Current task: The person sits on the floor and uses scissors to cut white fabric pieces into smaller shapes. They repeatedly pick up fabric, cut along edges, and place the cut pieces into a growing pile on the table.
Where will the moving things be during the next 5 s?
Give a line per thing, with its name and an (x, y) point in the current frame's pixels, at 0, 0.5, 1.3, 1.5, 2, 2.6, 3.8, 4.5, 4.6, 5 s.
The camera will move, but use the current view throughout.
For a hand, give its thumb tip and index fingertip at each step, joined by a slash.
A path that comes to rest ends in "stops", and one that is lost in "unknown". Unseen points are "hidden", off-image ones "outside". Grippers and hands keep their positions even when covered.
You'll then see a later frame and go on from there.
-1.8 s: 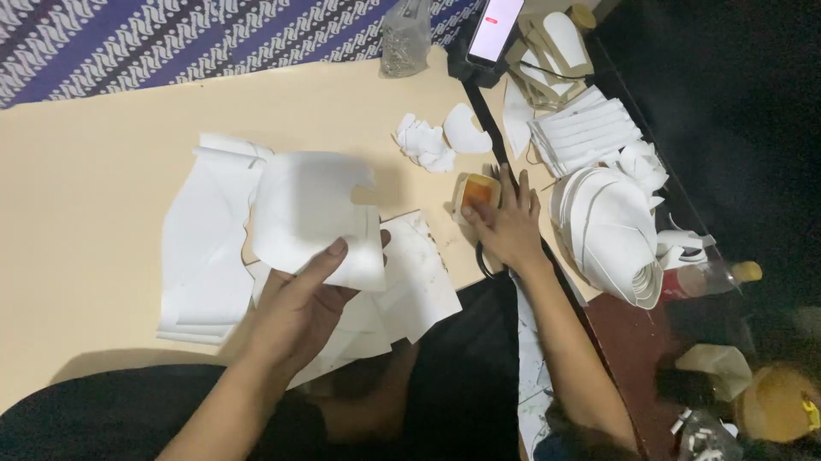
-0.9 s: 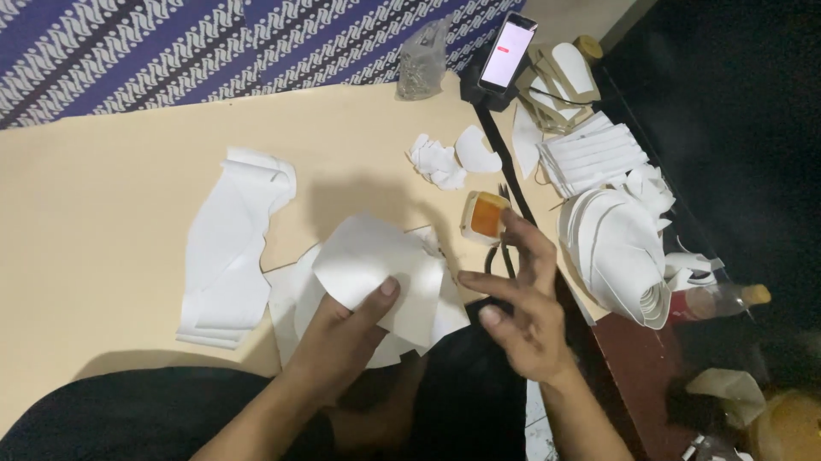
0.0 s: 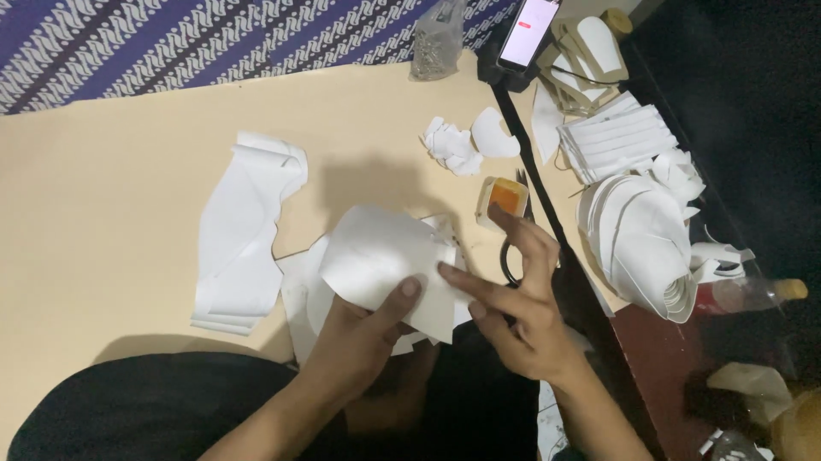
white notched half-round fabric piece: (387, 265) (365, 263) (363, 266) (372, 270) (403, 282) (367, 266) (350, 117) (345, 121) stops
white notched half-round fabric piece: (318, 297) (318, 297) (318, 297) (318, 297) (318, 297) (318, 297) (318, 297) (380, 275) (382, 272) (403, 372)
left hand: (415, 277)/(415, 252) (400, 268)/(398, 245) (398, 270)/(389, 241) (403, 276)/(402, 254) (428, 303)/(427, 267) (399, 270)/(397, 240) (370, 139)/(369, 156) (380, 256)/(362, 225) (386, 247)/(359, 217) (399, 290)/(411, 288)
right hand: (472, 294)/(447, 272) (475, 319)/(428, 325) (470, 346)/(427, 352) (451, 338)/(424, 346) (515, 292)/(491, 276) (488, 315)/(431, 343) (555, 271)/(550, 248) (526, 217)/(524, 219) (521, 233)/(521, 235) (525, 255)/(527, 261)

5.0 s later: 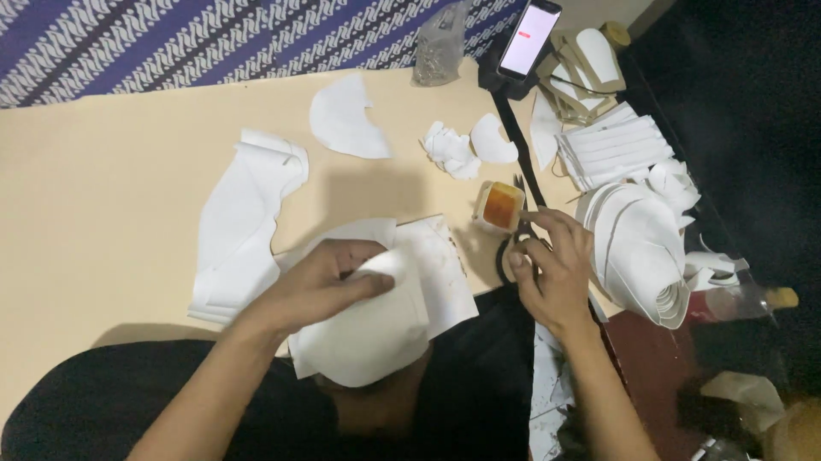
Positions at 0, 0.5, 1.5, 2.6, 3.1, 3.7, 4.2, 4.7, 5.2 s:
white notched half-round fabric piece: (372, 320) (374, 368) (381, 347) (360, 357) (376, 389) (376, 308) (356, 223) (340, 223) (356, 260)
left hand: (389, 279)/(401, 279) (414, 319)/(424, 321) (405, 303)/(412, 315) (390, 294)/(401, 307) (413, 331)/(406, 342) (340, 234)/(358, 232) (380, 265)/(362, 242) (373, 264)/(369, 241) (394, 293)/(397, 275)
right hand: (514, 249)/(516, 257) (449, 326)/(421, 306) (462, 323)/(425, 310) (479, 353)/(423, 391) (480, 293)/(443, 283) (434, 356)/(476, 269) (479, 223)/(499, 207) (502, 232)/(506, 236) (495, 303)/(464, 271)

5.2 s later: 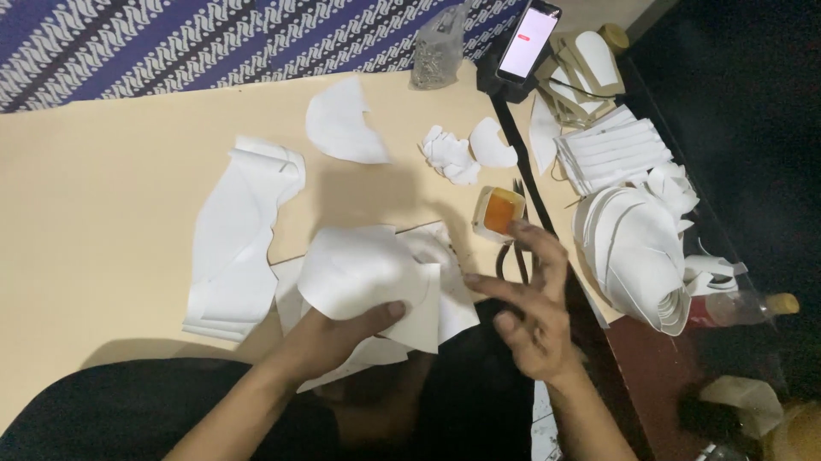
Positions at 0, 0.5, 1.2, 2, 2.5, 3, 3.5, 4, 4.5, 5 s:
white notched half-round fabric piece: (369, 282) (377, 286) (367, 278) (379, 286) (366, 280) (326, 147) (323, 121) (334, 132) stops
left hand: (399, 304)/(401, 284) (407, 323)/(408, 287) (398, 292)/(401, 267) (408, 329)/(408, 278) (403, 303)/(402, 268) (348, 150)/(340, 142) (344, 144)/(332, 152) (346, 206)/(334, 214) (367, 286)/(347, 250) (369, 276)/(359, 248)
right hand: (505, 319)/(472, 284) (479, 306)/(466, 274) (455, 338)/(428, 309) (468, 297)/(459, 260) (467, 362)/(434, 334) (527, 333)/(522, 294) (522, 326)/(522, 289) (522, 286)/(528, 253) (481, 234)/(507, 214) (504, 248)/(512, 247)

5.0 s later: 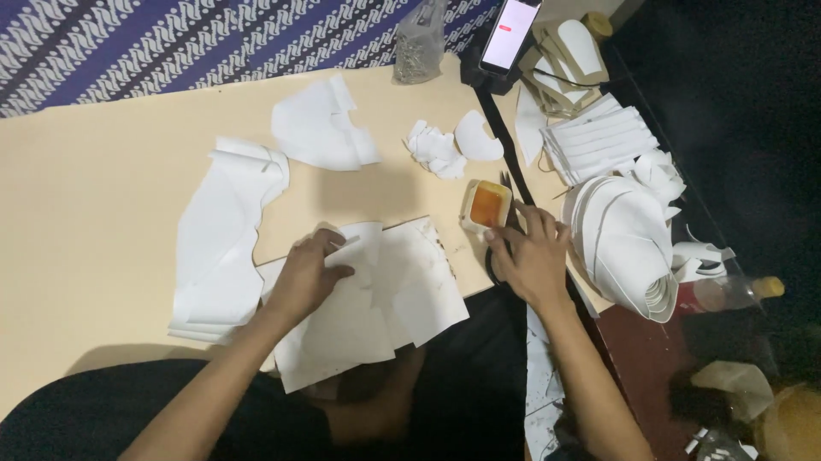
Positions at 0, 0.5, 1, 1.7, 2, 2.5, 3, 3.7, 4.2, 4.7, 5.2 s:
white notched half-round fabric piece: (333, 289) (373, 318) (368, 390) (366, 392) (372, 379) (366, 376) (357, 381) (351, 369) (355, 397) (347, 364) (376, 241)
left hand: (351, 271)/(341, 243) (370, 253)/(380, 241) (408, 314)/(424, 315) (410, 317)/(433, 312) (404, 302)/(428, 301) (397, 285)/(420, 287) (397, 288)/(419, 289) (391, 278)/(404, 295) (407, 310)/(433, 299) (372, 268)/(388, 274) (271, 296)/(387, 222)
right hand: (486, 236)/(495, 235) (501, 236)/(512, 246) (439, 334)/(419, 306) (465, 301)/(447, 283) (456, 326)/(421, 310) (469, 353)/(435, 327) (452, 306)/(415, 298) (471, 355)/(439, 346) (463, 329)/(424, 291) (515, 392)/(486, 409) (441, 307)/(510, 222)

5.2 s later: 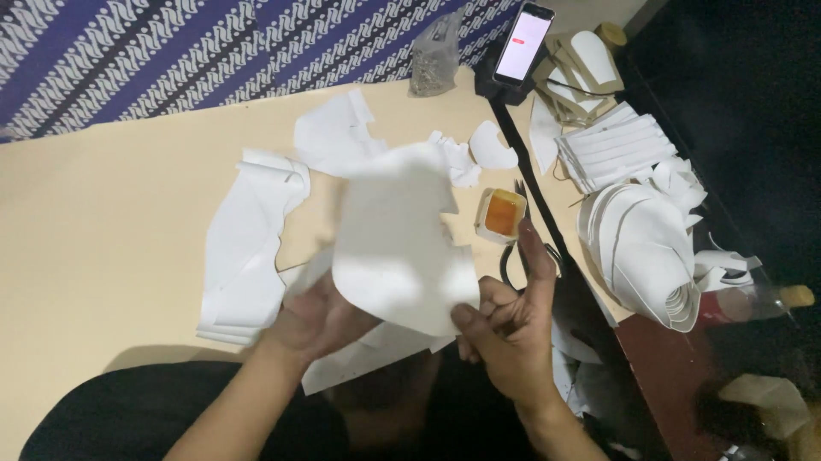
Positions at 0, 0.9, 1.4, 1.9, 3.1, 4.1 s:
white notched half-round fabric piece: (398, 243) (396, 270) (376, 273) (376, 264) (388, 272) (297, 64)
left hand: (301, 292)/(407, 227) (432, 307)/(414, 253) (413, 281)/(412, 257) (408, 278)/(402, 250) (420, 305)/(421, 265) (343, 95)/(317, 78)
right hand: (459, 309)/(526, 228) (494, 281)/(477, 254) (475, 312)/(433, 306) (466, 306)/(437, 304) (484, 278)/(447, 267) (515, 316)/(499, 297)

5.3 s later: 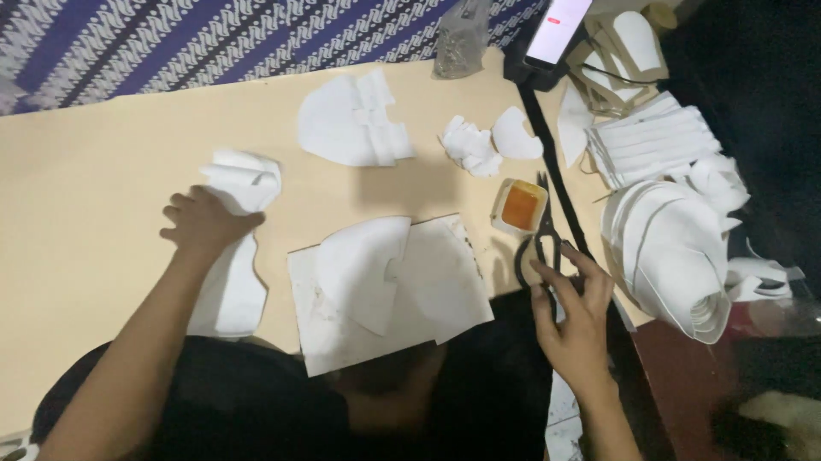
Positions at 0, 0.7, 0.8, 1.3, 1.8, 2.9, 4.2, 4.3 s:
white notched half-round fabric piece: (359, 269) (359, 269) (375, 268) (346, 268) (331, 388) (327, 368) (281, 372) (294, 391)
stack of long wavy-edged white fabric: (233, 254) (217, 249) stops
left hand: (264, 217)/(190, 194) (391, 257)/(375, 218) (389, 256)/(372, 213) (397, 234)/(386, 213) (425, 298)/(442, 301) (427, 308)/(439, 308) (413, 280)/(417, 295) (418, 294)/(427, 303)
right hand: (538, 288)/(531, 265) (505, 217)/(519, 217) (539, 214)/(540, 213) (529, 238)/(536, 234) (476, 340)/(468, 321) (475, 317)/(440, 298) (449, 361)/(483, 376) (469, 328)/(427, 349)

